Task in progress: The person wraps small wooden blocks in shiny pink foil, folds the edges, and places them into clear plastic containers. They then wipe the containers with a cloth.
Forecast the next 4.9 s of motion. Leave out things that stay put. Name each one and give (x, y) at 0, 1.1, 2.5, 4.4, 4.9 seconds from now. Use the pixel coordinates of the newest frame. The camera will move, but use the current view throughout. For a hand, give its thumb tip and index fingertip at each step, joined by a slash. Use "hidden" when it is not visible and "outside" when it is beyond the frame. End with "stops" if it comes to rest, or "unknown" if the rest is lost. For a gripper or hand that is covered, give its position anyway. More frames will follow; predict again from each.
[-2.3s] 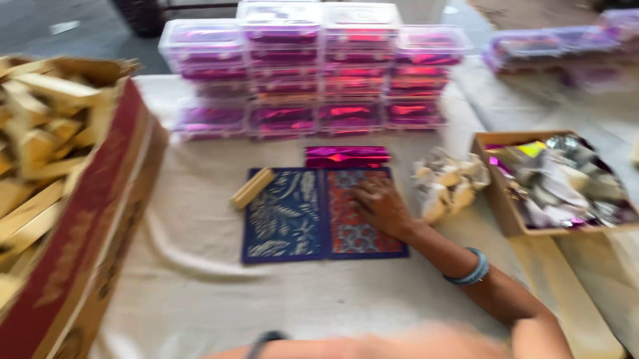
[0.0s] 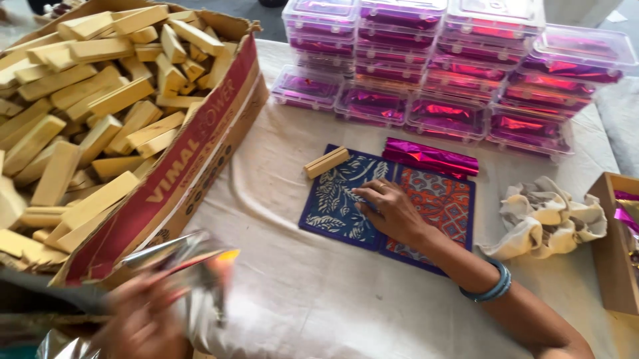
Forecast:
pink and silver foil sheet: hidden (343, 228) (347, 230) (321, 187) (324, 181)
right hand: (356, 207)/(353, 192) (372, 208)/(367, 198) (361, 218)/(359, 214) (388, 191)/(385, 194) (385, 194)/(384, 198)

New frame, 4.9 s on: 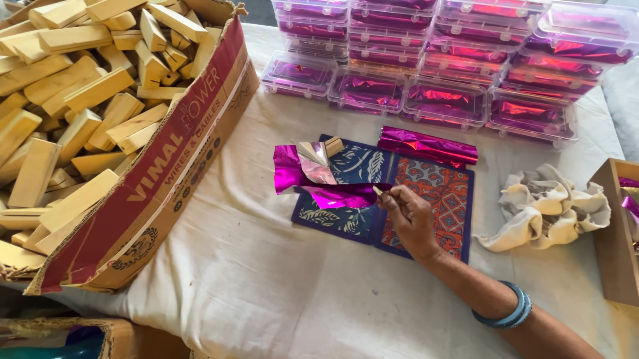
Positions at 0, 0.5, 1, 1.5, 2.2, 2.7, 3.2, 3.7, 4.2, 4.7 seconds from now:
pink and silver foil sheet: (321, 182) (323, 193) (365, 213) (355, 205) (374, 193) (375, 220) (357, 203) (361, 230) (360, 239) (367, 217)
right hand: (385, 197)/(385, 200) (389, 196)/(386, 199) (425, 195)/(420, 197) (423, 199)/(412, 198) (440, 193)/(433, 193) (453, 190)/(404, 181) (385, 246)/(372, 210) (385, 232)/(380, 204) (388, 227)/(386, 213) (426, 196)/(423, 191)

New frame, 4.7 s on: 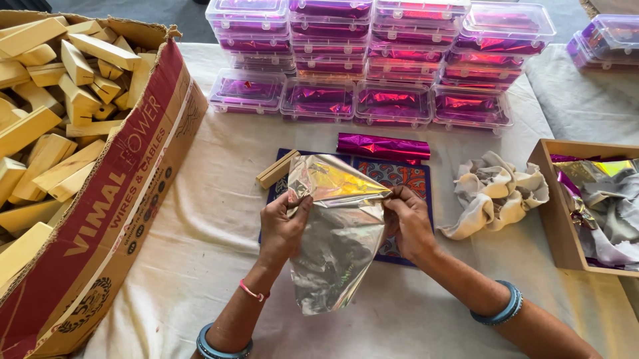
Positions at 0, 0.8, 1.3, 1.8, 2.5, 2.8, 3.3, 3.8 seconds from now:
pink and silver foil sheet: (336, 229) (358, 235) (353, 246) (354, 229) (355, 218) (352, 230) (357, 246) (359, 242)
left hand: (312, 199)/(313, 200) (317, 205)/(317, 203) (316, 202)/(310, 204) (366, 227)/(368, 204) (377, 238)/(373, 200) (377, 237)/(367, 197) (377, 240)/(371, 207) (380, 238)/(371, 214)
right hand: (389, 200)/(387, 195) (385, 235)/(390, 197) (382, 243)/(390, 202) (381, 242)/(391, 203) (397, 214)/(404, 189) (336, 192)/(333, 180) (291, 175)/(274, 164) (298, 179)/(286, 168)

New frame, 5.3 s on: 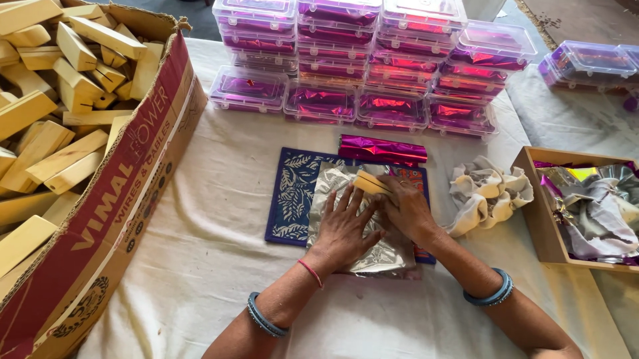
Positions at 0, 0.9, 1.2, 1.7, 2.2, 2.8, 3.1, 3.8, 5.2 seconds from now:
pink and silver foil sheet: (361, 224) (369, 230) stops
small grooved wooden block: (373, 185) (362, 189) (363, 190) (369, 191) (366, 189) (366, 192) (368, 194) (372, 199) (370, 206)
left hand: (383, 232)/(377, 196) (376, 223)/(363, 215) (370, 217)/(360, 215) (355, 196)/(349, 172) (352, 198)/(347, 182) (351, 201)/(346, 182) (350, 200)/(346, 182) (352, 200)/(356, 155) (347, 196)/(349, 190)
right hand: (381, 197)/(380, 175) (370, 199)/(367, 178) (372, 198)/(367, 181) (395, 176)/(399, 158) (388, 176)/(393, 161) (393, 172)/(394, 169) (398, 171)/(397, 168) (405, 184)/(402, 178) (395, 206)/(394, 198)

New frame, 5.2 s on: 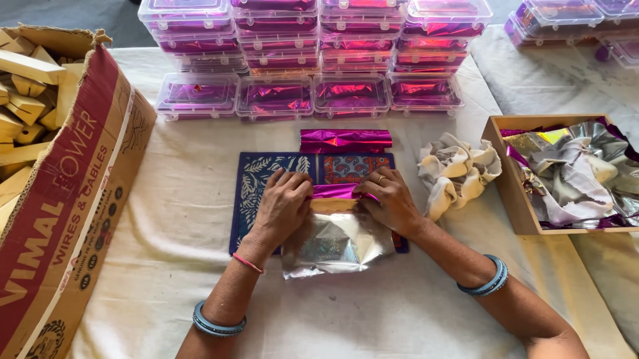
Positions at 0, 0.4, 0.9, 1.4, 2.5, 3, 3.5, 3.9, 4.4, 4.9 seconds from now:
pink and silver foil sheet: (336, 229) (333, 236) (339, 232) (332, 235) (339, 211) stops
left hand: (309, 197)/(309, 191) (307, 206)/(311, 193) (313, 207)/(315, 195) (306, 194)/(294, 197) (314, 185)/(313, 172) (311, 186)/(313, 171) (310, 188)/(313, 172) (316, 198)/(315, 173) stops
right hand: (361, 200)/(358, 192) (367, 204)/(361, 194) (358, 186)/(357, 180) (352, 200)/(352, 183) (362, 178)/(356, 160) (341, 181)/(335, 165) (351, 180)/(346, 163) (352, 180)/(349, 170) (352, 184)/(349, 171) (353, 186)/(350, 175)

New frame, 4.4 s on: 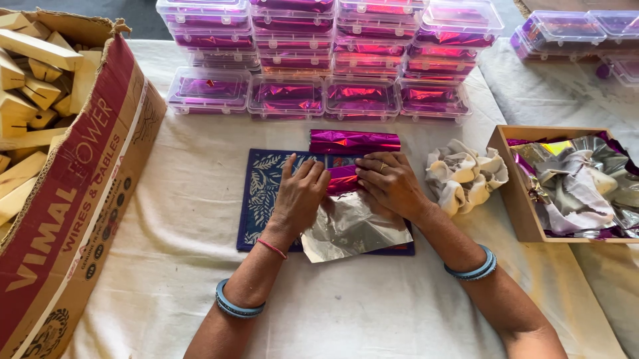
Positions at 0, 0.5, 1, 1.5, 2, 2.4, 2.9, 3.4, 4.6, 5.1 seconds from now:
pink and silver foil sheet: (349, 211) (346, 211) (345, 210) (347, 208) (349, 211) (344, 207) (343, 201) (341, 201) (338, 198) (344, 198)
left hand: (311, 190)/(324, 174) (326, 194)/(324, 176) (319, 189)/(326, 177) (329, 194)/(330, 191) (331, 197)/(331, 191) (327, 199)/(330, 180) (323, 194)/(324, 179) (317, 192)/(324, 180) (325, 197)/(323, 179) (323, 196)/(326, 177)
right hand: (362, 185)/(359, 172) (362, 187)/(360, 176) (362, 189)/(360, 179) (365, 196)/(360, 189) (360, 191)/(358, 170) (357, 194)/(359, 176) (358, 191)/(361, 177) (355, 192)/(358, 182) (355, 196)/(355, 180) (358, 196)/(354, 180)

